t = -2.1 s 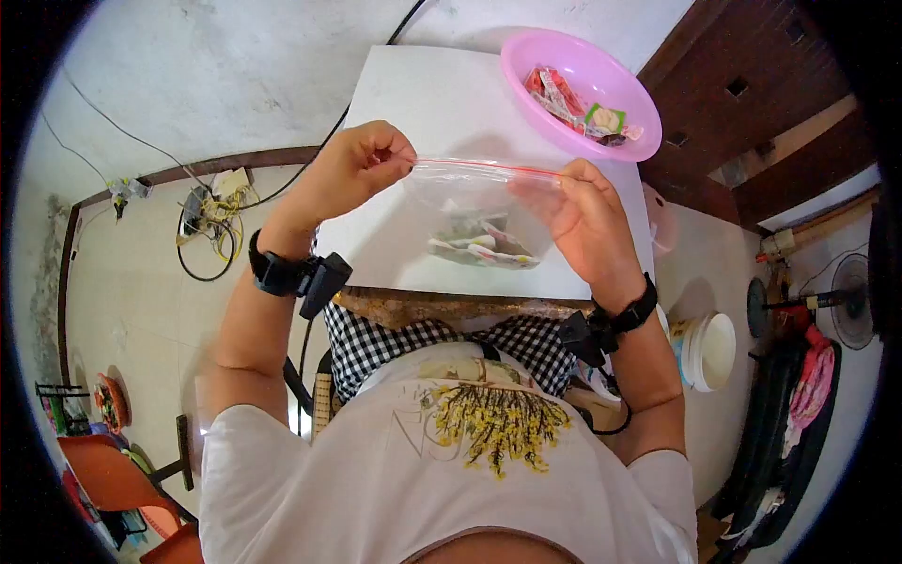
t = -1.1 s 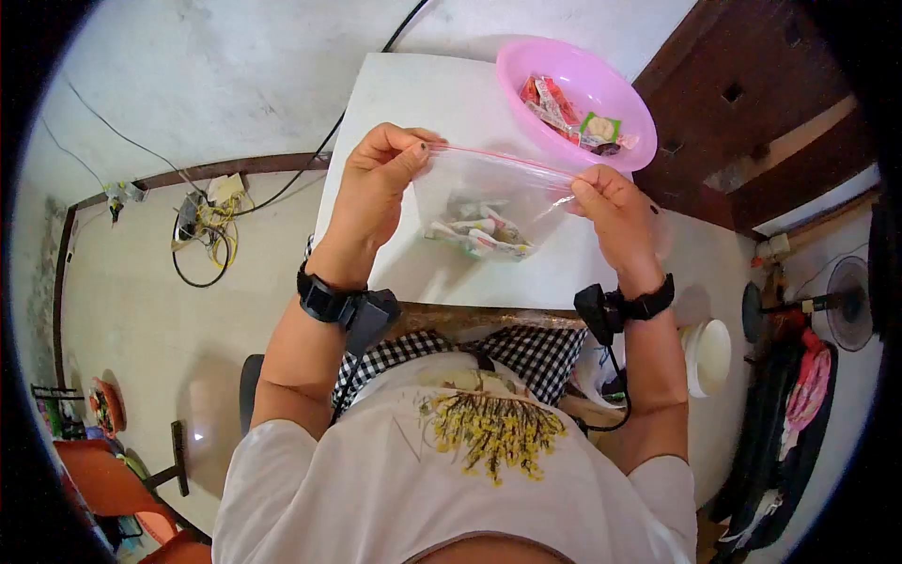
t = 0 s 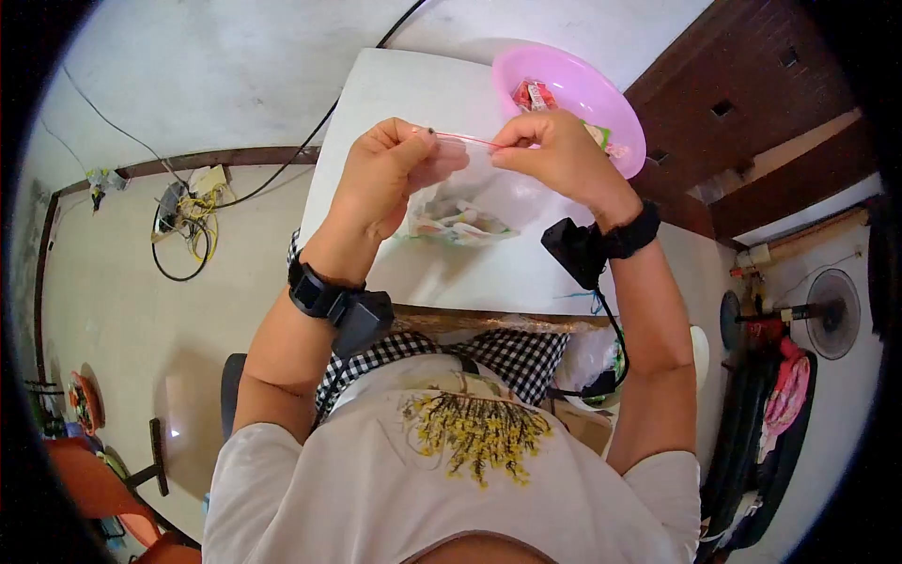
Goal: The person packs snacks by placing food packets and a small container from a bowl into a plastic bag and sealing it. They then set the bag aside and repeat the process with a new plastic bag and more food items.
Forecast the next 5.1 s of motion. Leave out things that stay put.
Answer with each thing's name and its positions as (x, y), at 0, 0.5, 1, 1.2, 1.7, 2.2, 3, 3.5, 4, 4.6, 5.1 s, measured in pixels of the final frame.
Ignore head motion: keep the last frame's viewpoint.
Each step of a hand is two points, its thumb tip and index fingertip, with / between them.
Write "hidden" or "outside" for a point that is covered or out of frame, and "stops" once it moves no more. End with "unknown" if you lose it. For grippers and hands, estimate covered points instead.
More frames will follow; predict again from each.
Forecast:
clear zip bag of green and white snacks: (462, 195) (476, 195) (482, 196) (491, 198) (676, 361) (629, 441) (562, 418) stops
left hand: (428, 133)/(427, 141) (421, 133)/(421, 145) (420, 130)/(422, 141) (425, 129)/(424, 138) (519, 231)/(526, 220) (477, 254)/(486, 249) (489, 266)/(495, 262) (499, 274)/(511, 265) (447, 207)/(450, 161) (426, 206)/(453, 156) (412, 198)/(446, 155)
right hand: (497, 159)/(496, 154) (553, 171)/(550, 165) (566, 177)/(565, 174) (577, 180)/(572, 175) (752, 382)/(748, 376) (625, 457)/(623, 457) (534, 417)/(532, 423) (511, 432)/(514, 434) (590, 403)/(588, 403) (691, 287)/(690, 287) (604, 339)/(606, 347)

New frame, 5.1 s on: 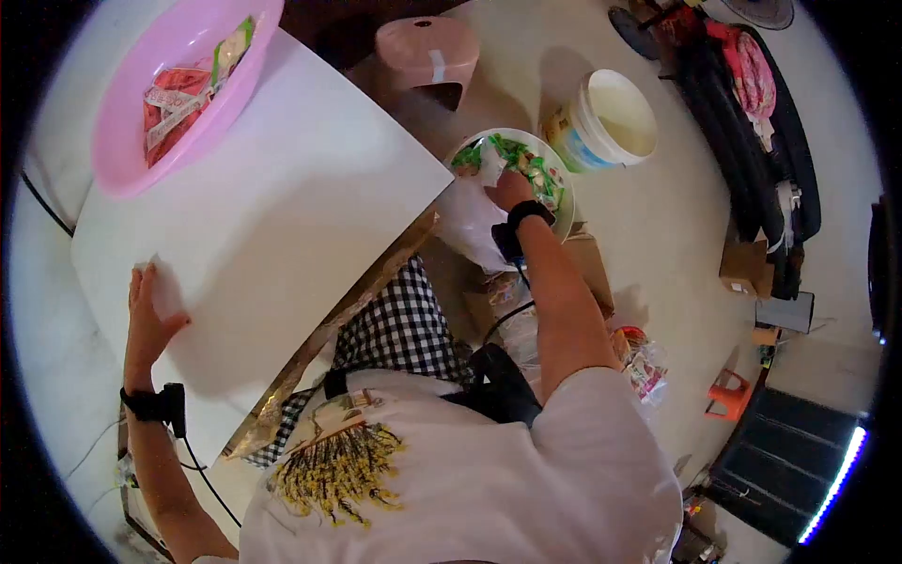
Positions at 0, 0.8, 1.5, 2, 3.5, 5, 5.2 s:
clear zip bag: hidden (508, 175) (252, 185) (175, 289) (191, 287) stops
left hand: (174, 321)/(150, 264) (175, 312)/(148, 263) (189, 309)/(151, 234) (124, 360)/(130, 359) (205, 335)/(172, 294) (166, 153)/(176, 117) (154, 136)/(162, 105)
right hand: (488, 184)/(501, 187) (541, 153)/(538, 156) (308, 98)/(317, 130) (186, 259)/(191, 258) (231, 381)/(235, 378) (249, 333)/(253, 329) (249, 333)/(253, 329)

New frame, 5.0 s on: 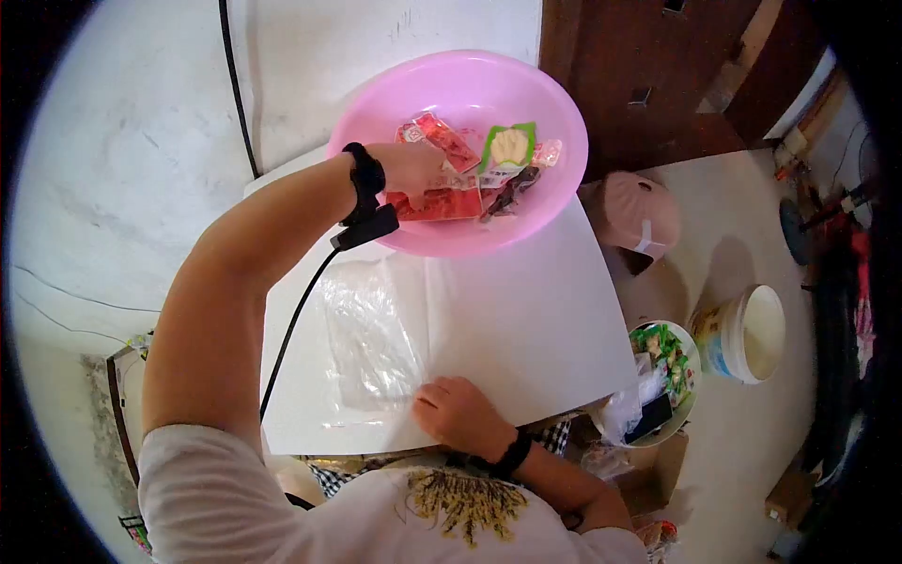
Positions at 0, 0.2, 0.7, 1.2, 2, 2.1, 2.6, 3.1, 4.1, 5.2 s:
red snack packet: (440, 202) (442, 175) (278, 256) (282, 282) stops
red snack packet: (441, 142) (441, 142) (441, 142) (441, 142) (448, 131) (419, 72) (283, 246) (305, 267) stops
red snack packet: hidden hidden (409, 167) (409, 167) (409, 167) (409, 167) (409, 167) (409, 167) (420, 150) (293, 288)
left hand: (415, 208)/(434, 176) (414, 187)/(429, 160) (278, 258)/(279, 253) (338, 160)/(345, 135) (422, 136)/(431, 116) (399, 100)/(400, 82) (285, 254)/(286, 241) (344, 133)/(335, 119) (413, 167)/(408, 145) (282, 315)/(280, 287)

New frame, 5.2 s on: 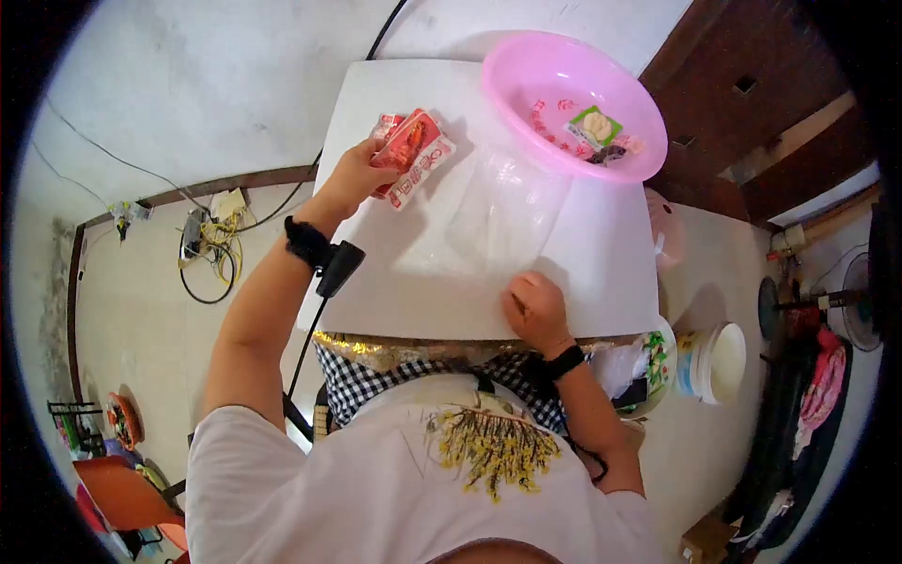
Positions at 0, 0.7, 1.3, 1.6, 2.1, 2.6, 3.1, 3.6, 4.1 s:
clear zip bag: (500, 219) (486, 227) (485, 228) (484, 228) (485, 237) (469, 253) (474, 247) (478, 241) (483, 241)
red snack packet: (413, 155) (389, 262) (348, 269) (412, 334) (423, 316) (426, 280) (433, 289) (443, 272) (460, 233)
left hand: (395, 174)/(394, 150) (349, 276)/(350, 252) (336, 285)/(328, 275) (386, 338)/(389, 322) (400, 321)/(401, 306) (411, 308)/(389, 257) (412, 325)/(416, 306) (429, 312)/(430, 305) (451, 281)/(462, 264)
right hand: (508, 294)/(518, 297) (503, 303)/(509, 303) (496, 297)/(500, 297) (489, 299)/(491, 295) (485, 307)/(484, 302) (460, 330)/(455, 325) (466, 328)/(467, 322) (473, 325)/(475, 322) (481, 317)/(482, 314)

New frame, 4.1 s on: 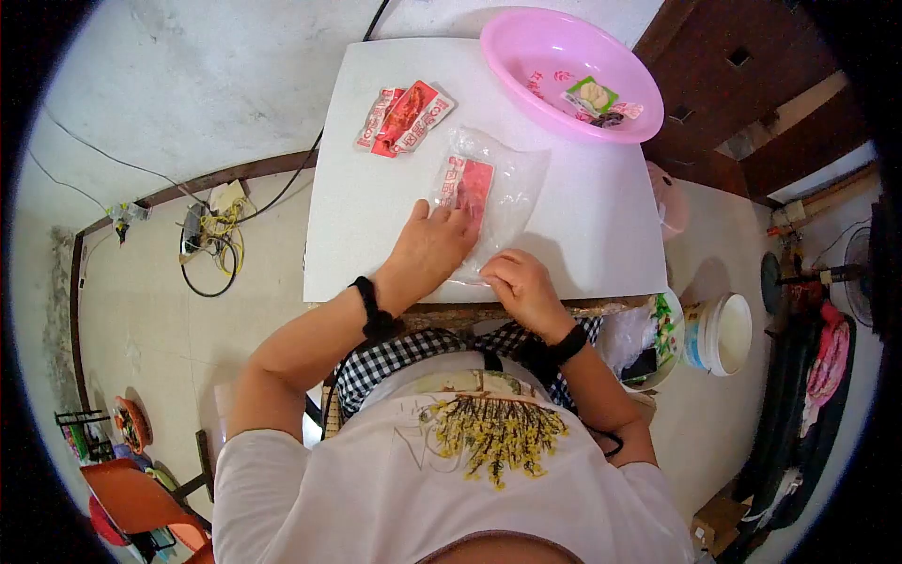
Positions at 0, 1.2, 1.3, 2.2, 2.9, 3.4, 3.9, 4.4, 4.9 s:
clear zip bag: (488, 202) (483, 188) (483, 200) (481, 208) (479, 196) (493, 200) (501, 200) (504, 195) (513, 195)
red snack packet: (414, 117) (395, 129) (385, 162) (340, 259) (449, 273) (491, 219) (507, 215) (524, 190) (522, 191)
red snack packet: (464, 196) (484, 172) stops
left hand: (457, 243)/(468, 225) (398, 143)/(384, 141) (383, 173)/(378, 178) (332, 261)/(324, 242) (430, 295)/(445, 263) (476, 250)/(486, 230) (484, 240)/(491, 241) (504, 259)/(514, 244) (526, 162)/(543, 155)
right hand: (489, 277)/(490, 275) (495, 267)/(496, 261) (495, 266)/(496, 262) (496, 277)/(496, 270) (491, 271)/(490, 260) (500, 272)/(499, 264) (508, 273)/(506, 267) (514, 271)/(513, 264) (517, 273)/(518, 268)

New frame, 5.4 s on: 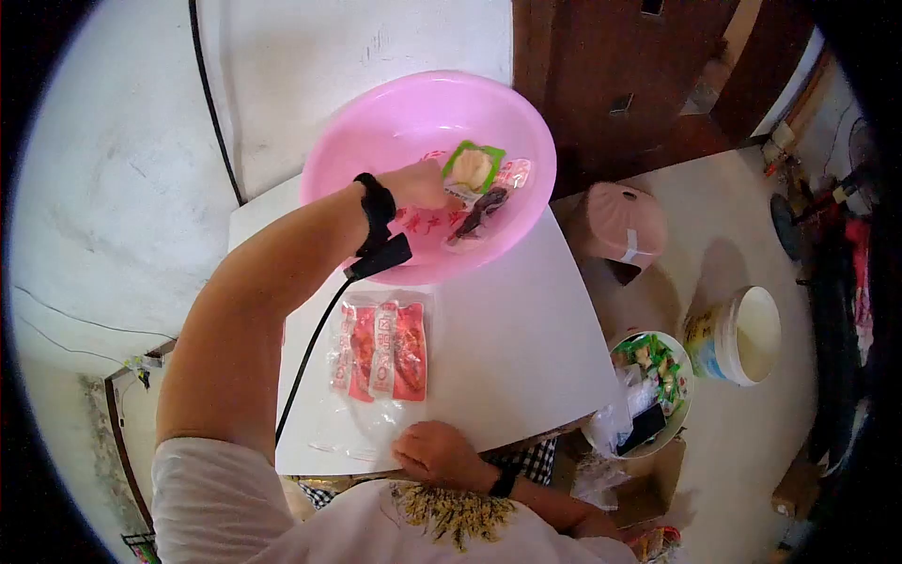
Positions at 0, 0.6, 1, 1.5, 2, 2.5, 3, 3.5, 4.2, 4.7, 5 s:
clear zip bag: (375, 374) (376, 381) (361, 391) (330, 406) (323, 409) (319, 399) (322, 401) (326, 401) (340, 389) (342, 398) (336, 403)
red snack packet: (265, 310) (265, 310) (265, 310) (265, 310) (265, 310) (265, 310) (265, 310) (265, 310) (265, 310) (272, 303) (252, 346)
green snack packet: (471, 171) (393, 167) (285, 418) (347, 487) (331, 436) (330, 364) (333, 364) (337, 344) (336, 355) stops
left hand: (454, 209)/(433, 193) (366, 196)/(363, 179) (253, 449)/(251, 419) (313, 505)/(316, 478) (311, 470)/(307, 441) (323, 408)/(312, 375) (338, 443)/(336, 418) (342, 392)/(322, 361) (265, 340)/(251, 330) (276, 327)/(258, 313) (255, 364)/(251, 356)
right hand: (398, 455)/(399, 450) (398, 456)/(399, 448) (392, 445)/(393, 441) (369, 443)/(371, 440) (360, 455)/(356, 450) (352, 458)/(348, 454) (354, 459)/(351, 454) (356, 466)/(357, 462) (368, 455)/(369, 451) stops

